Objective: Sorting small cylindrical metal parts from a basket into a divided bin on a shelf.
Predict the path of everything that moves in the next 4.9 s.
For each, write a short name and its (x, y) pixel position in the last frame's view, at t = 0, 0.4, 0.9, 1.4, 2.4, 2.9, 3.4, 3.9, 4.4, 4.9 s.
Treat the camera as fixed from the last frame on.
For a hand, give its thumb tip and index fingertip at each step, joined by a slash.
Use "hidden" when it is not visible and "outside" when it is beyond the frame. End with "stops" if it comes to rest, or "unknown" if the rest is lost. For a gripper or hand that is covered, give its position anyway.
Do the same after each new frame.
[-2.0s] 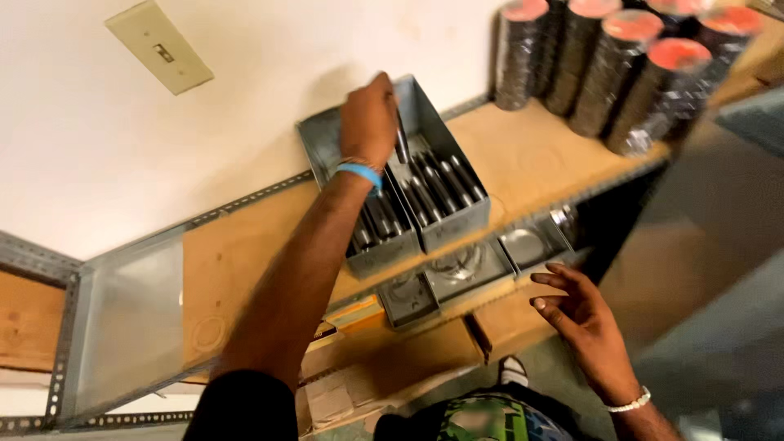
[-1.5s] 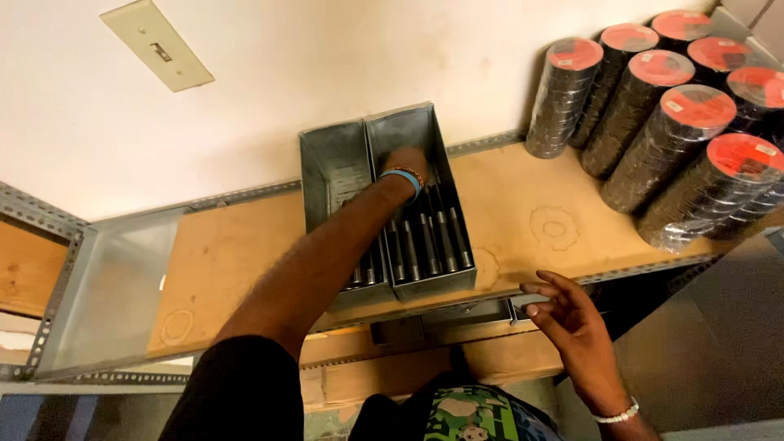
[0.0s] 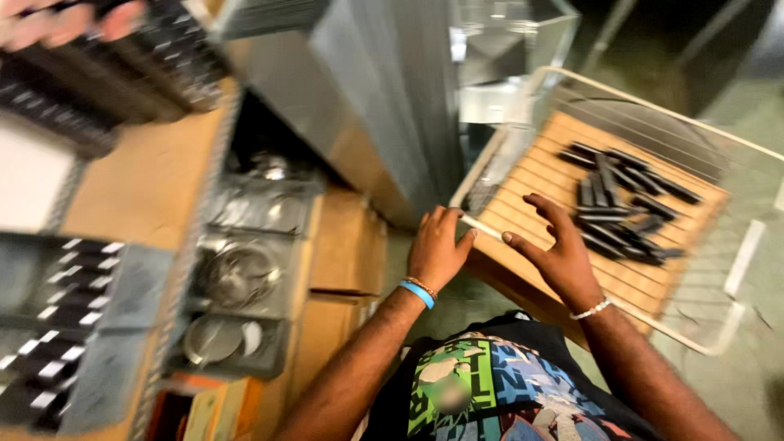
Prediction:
black threaded metal pipe nipple: hidden (588, 226) (576, 220) (456, 219) outside hidden hidden hidden hidden hidden
left hand: (472, 234)/(462, 217) (572, 232)/(562, 225) (573, 218)/(564, 215) (444, 214)/(438, 207) outside (61, 300)/(65, 302) (46, 286)/(16, 299) (217, 230)/(221, 211) (470, 252)/(467, 245) (573, 242)/(570, 226)
right hand: (501, 239)/(525, 197) (644, 269)/(662, 237) (715, 271)/(722, 242) (552, 253)/(557, 223) (242, 260)/(228, 245) (207, 213)/(197, 211) (205, 198)/(193, 193) (299, 216)/(297, 182) (496, 242)/(509, 215) (693, 269)/(700, 249)

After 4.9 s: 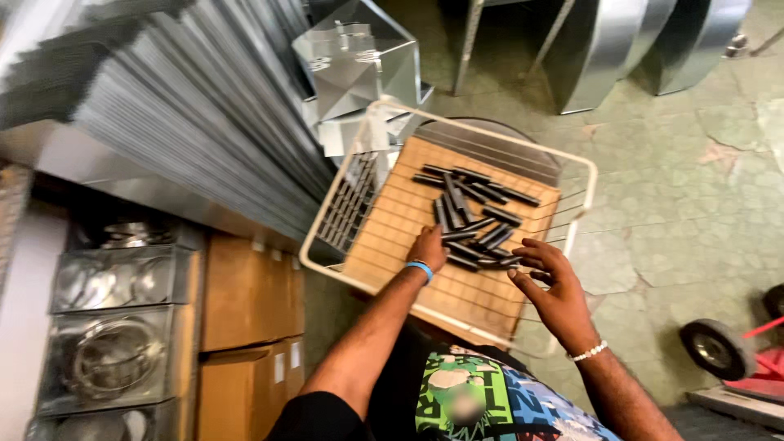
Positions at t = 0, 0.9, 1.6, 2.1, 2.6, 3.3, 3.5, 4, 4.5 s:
black threaded metal pipe nipple: hidden (279, 281) outside hidden hidden hidden hidden hidden hidden
left hand: (446, 249)/(442, 234) (262, 277)/(252, 263) outside outside outside (146, 335)/(130, 318) (213, 320)/(187, 300) (327, 278)/(302, 266) (292, 312)/(269, 310)
right hand: (508, 273)/(514, 252) (346, 285)/(340, 266) (121, 347)/(112, 338) (13, 312)/(10, 311) (0, 308)/outside (225, 297)/(227, 260) (304, 285)/(311, 250) (450, 219)/(464, 211) (440, 198)/(454, 185)

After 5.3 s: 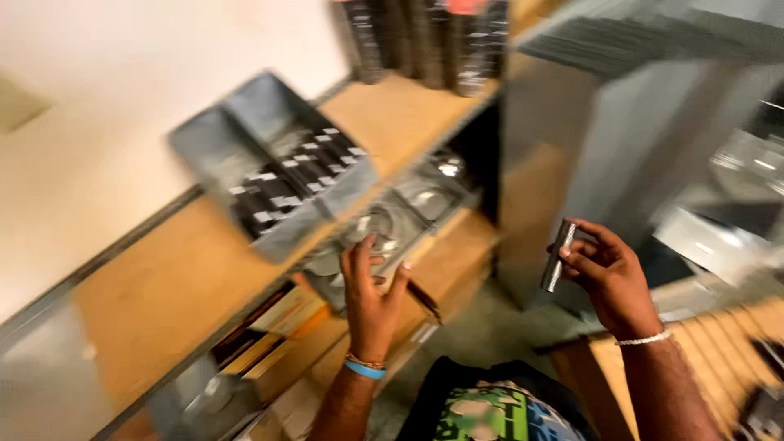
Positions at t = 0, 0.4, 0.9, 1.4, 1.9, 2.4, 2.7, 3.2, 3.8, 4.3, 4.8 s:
black threaded metal pipe nipple: (557, 256) (364, 128) hidden hidden hidden hidden hidden hidden hidden hidden hidden
black threaded metal pipe nipple: hidden hidden hidden hidden hidden hidden hidden (731, 375) (528, 216) (263, 134) hidden
left hand: (404, 266)/(377, 237) (316, 257)/(287, 240) (274, 234)/(248, 232) (263, 248)/(247, 239) (399, 248)/(389, 227) (557, 292)/(549, 274) (614, 317)/(603, 295) (560, 301)/(547, 282) (377, 267)/(361, 250) (284, 285)/(273, 279) (269, 311)/(253, 308)
right hand: (565, 254)/(570, 224) (358, 128)/(350, 96) (288, 139)/(287, 133) (285, 119)/(292, 126) (543, 189)/(544, 170) (741, 377)/(749, 380) (732, 388)/(757, 364) (746, 393)/(747, 370) (543, 212)/(554, 191) (246, 120)/(247, 106) (224, 190)/(234, 189)

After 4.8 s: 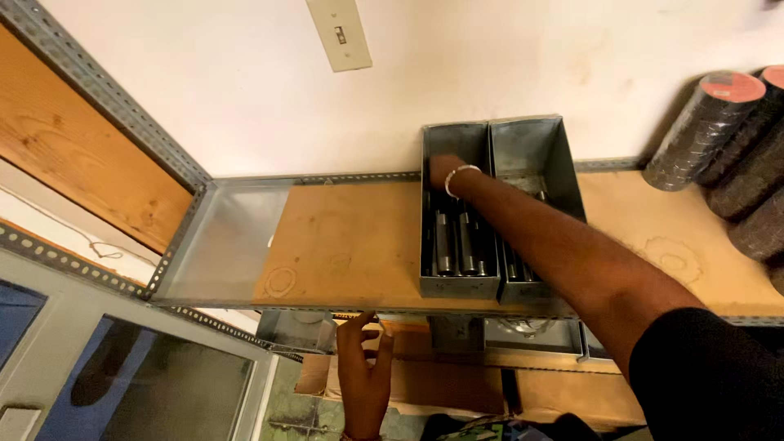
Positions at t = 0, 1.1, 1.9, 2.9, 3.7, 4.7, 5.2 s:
black threaded metal pipe nipple: hidden outside outside (610, 356) hidden hidden hidden
left hand: (384, 333)/(375, 315) outside outside (442, 403)/(442, 375) (392, 347)/(382, 330) outside outside
right hand: (425, 180)/(432, 182) outside outside (627, 318)/(656, 272) (462, 182)/(467, 183) outside outside

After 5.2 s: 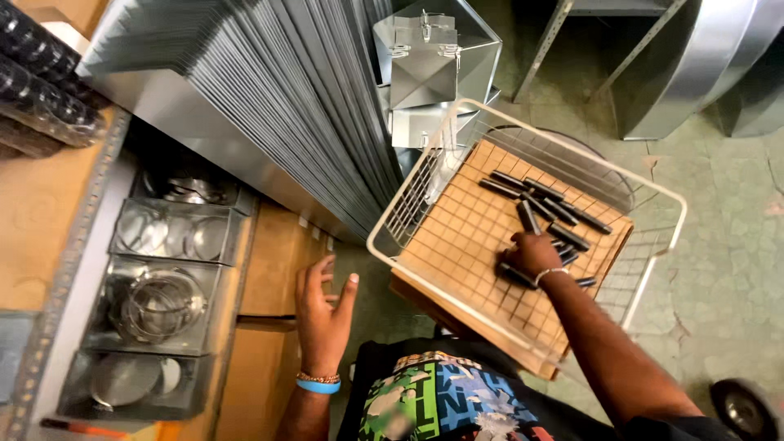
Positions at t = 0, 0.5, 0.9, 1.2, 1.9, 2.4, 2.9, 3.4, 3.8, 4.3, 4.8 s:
black threaded metal pipe nipple: hidden (500, 257) (465, 229) (298, 240) outside hidden hidden hidden hidden hidden hidden
black threaded metal pipe nipple: hidden hidden (510, 277) (510, 277) (510, 277) (510, 277) (510, 277) (510, 277) (510, 277) (499, 265) (403, 224)
left hand: (351, 278)/(336, 257) (349, 292)/(325, 278) (277, 326)/(256, 311) (170, 394)/(142, 382) outside outside outside (190, 359)/(172, 342) (304, 310)/(290, 287) (375, 310)/(357, 289) (278, 350)/(256, 334)
right hand: (502, 253)/(513, 242) (506, 254)/(508, 248) (465, 223)/(463, 207) (305, 232)/(294, 207) outside outside outside (282, 222)/(269, 209) (492, 244)/(492, 234) (497, 266)/(506, 263) (415, 210)/(413, 196)

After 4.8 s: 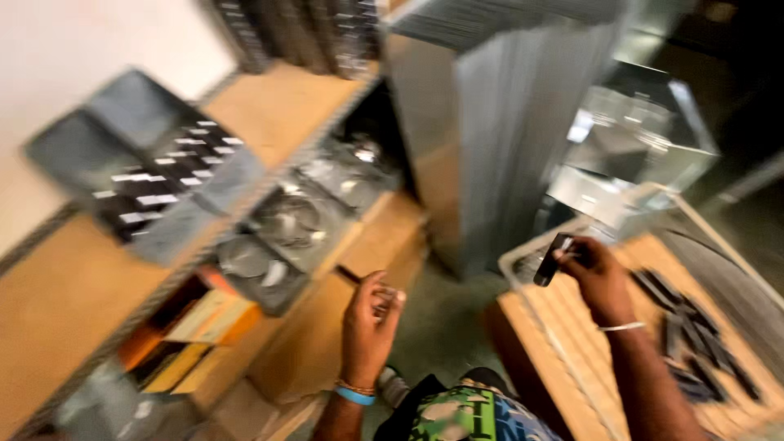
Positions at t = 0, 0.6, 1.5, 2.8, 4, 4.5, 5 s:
black threaded metal pipe nipple: (552, 260) (177, 130) hidden hidden hidden hidden hidden
black threaded metal pipe nipple: hidden hidden hidden hidden (569, 247) (301, 149) (104, 149)
left hand: (401, 296)/(388, 275) (249, 291)/(235, 277) (181, 323)/(171, 324) (471, 297)/(469, 273) (405, 292)/(391, 272) (298, 290)/(284, 272) (239, 285)/(223, 278)
right hand: (558, 257)/(562, 245) (202, 122)/(194, 99) (127, 202)/(140, 202) (632, 348)/(642, 344) (566, 252)/(597, 230) (301, 153)/(308, 115) (91, 159)/(100, 135)

